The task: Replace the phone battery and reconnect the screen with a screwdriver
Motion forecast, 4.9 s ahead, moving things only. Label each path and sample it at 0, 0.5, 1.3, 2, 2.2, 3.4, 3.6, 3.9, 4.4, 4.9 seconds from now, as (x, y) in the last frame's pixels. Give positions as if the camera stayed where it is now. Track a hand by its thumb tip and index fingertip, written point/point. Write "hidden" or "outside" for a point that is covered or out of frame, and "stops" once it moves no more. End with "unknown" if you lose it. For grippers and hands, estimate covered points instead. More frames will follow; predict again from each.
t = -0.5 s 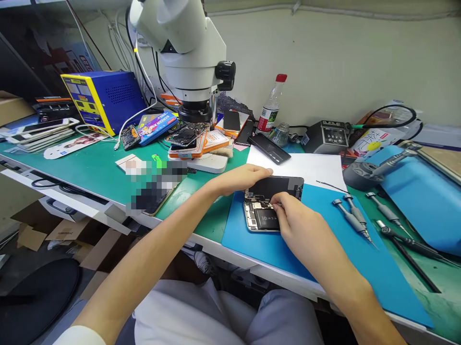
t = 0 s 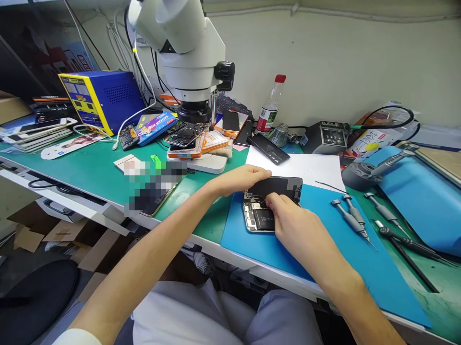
right hand: (278, 208)/(269, 208) (278, 209)/(269, 207) (276, 207)/(267, 205) (277, 207)/(266, 206) (276, 206)/(266, 206) (303, 204)/(298, 204) (302, 204)/(297, 205) (299, 202)/(295, 206) (295, 205)/(288, 207) (338, 202)/(334, 197)

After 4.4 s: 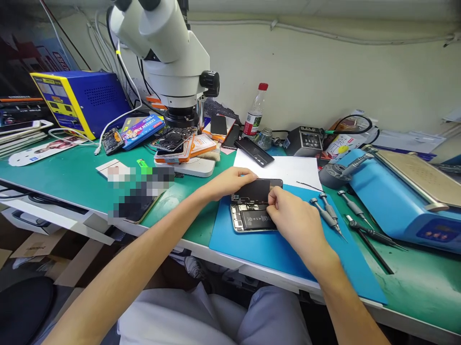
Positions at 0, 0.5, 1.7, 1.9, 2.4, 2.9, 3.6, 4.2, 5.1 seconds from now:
black phone screen assembly: (257, 190) (258, 189) (201, 198) (208, 196) (201, 205) stops
opened white phone body: (259, 218) (259, 218) (259, 218) (259, 218) (262, 217) (282, 198) (285, 208) (324, 195) (312, 186)
black phone battery: (257, 220) (257, 220) (257, 220) (257, 220) (262, 221) (269, 223) (282, 226) (261, 206) (247, 197)
left hand: (262, 176)/(258, 186) (262, 175)/(259, 185) (195, 193)/(198, 181) (201, 199)/(200, 186) (264, 235)/(263, 203) (286, 206)/(279, 191) (291, 207)/(307, 203) (267, 208)/(267, 211) (250, 191)/(256, 196)
right hand: (277, 204)/(272, 206) (312, 199)/(309, 195) (300, 205)/(291, 202) (299, 206)/(288, 202) (304, 210)/(292, 192) (308, 206)/(287, 187) (289, 204)/(289, 187) (336, 185)/(314, 174) unknown

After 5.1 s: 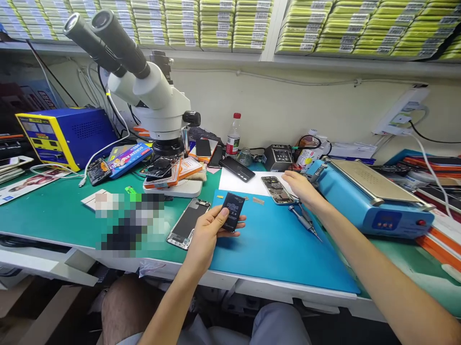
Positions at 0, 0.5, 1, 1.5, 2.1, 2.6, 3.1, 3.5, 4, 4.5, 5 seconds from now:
black phone battery: (231, 212) (246, 227) (249, 238) (253, 241) (251, 243) (254, 241) (254, 234) (253, 233) (250, 236) (259, 240) (264, 244)
left hand: (232, 206)/(238, 210) (247, 228)/(251, 224) (252, 244)/(251, 232) (253, 253)/(250, 254) (253, 256)/(249, 251) (247, 249)/(254, 241) (257, 249)/(250, 246) (253, 247)/(256, 240) (241, 242)/(244, 227) (245, 236)/(246, 239) (259, 233)/(254, 237)

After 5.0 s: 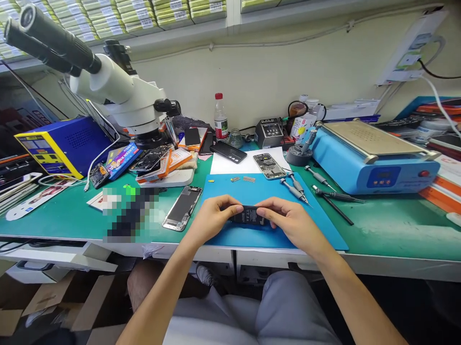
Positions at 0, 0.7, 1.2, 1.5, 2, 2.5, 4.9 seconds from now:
black phone battery: (249, 216) (241, 210) (250, 201) (243, 201) (245, 203) (241, 208) (242, 213)
left hand: (244, 206)/(242, 211) (240, 202)/(232, 209) (242, 203)/(241, 208) (233, 199)/(231, 206) (241, 209)/(241, 216) (242, 209)/(240, 218) (239, 213)/(242, 191)
right hand: (256, 207)/(255, 210) (245, 201)/(247, 208) (254, 198)/(258, 203) (249, 200)/(251, 200) (248, 205)/(252, 204) (246, 215)/(246, 213) outside

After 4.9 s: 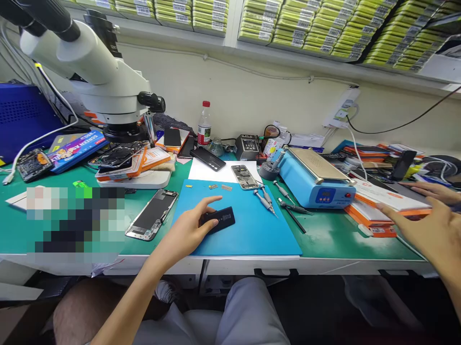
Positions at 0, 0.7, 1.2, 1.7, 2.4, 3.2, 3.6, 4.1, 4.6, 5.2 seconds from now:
black phone battery: (218, 219) (218, 217) (226, 222) (222, 219) (224, 216) (223, 213) (224, 214) stops
left hand: (216, 219)/(220, 197) (212, 216)/(219, 195) (217, 219)/(217, 222) (218, 228)/(216, 231) (217, 219)/(215, 222) (221, 217)/(221, 212) (214, 213)/(215, 212) (217, 214)/(219, 213) (221, 222)/(224, 216) (226, 222)/(225, 213)

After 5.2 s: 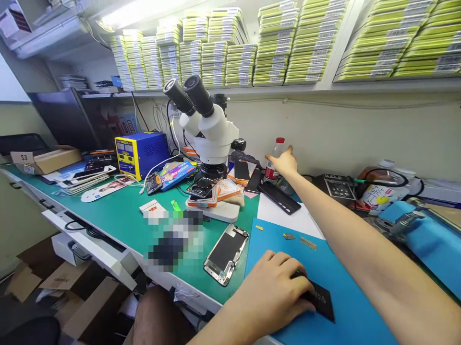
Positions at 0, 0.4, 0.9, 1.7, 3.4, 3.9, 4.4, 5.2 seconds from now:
black phone battery: (316, 297) (314, 298) (306, 302) (306, 302) (306, 302) (306, 302) (306, 287) (337, 280)
red-capped plastic bottle: (274, 159) (290, 138) (335, 270) (324, 296) (279, 164) stops
left hand: (318, 312)/(313, 293) (326, 328)/(309, 293) (298, 290)/(298, 244) (292, 289)/(290, 272) (285, 173)/(277, 170) (297, 245)/(293, 235) (296, 290)/(289, 281) (294, 282)/(295, 276)
right hand: (271, 153)/(279, 149) (282, 142)/(299, 127) (366, 269)/(348, 249) (337, 284)/(313, 262) outside/(384, 303) (344, 331)/(331, 289) (334, 303)/(315, 289) (361, 299)/(355, 291)

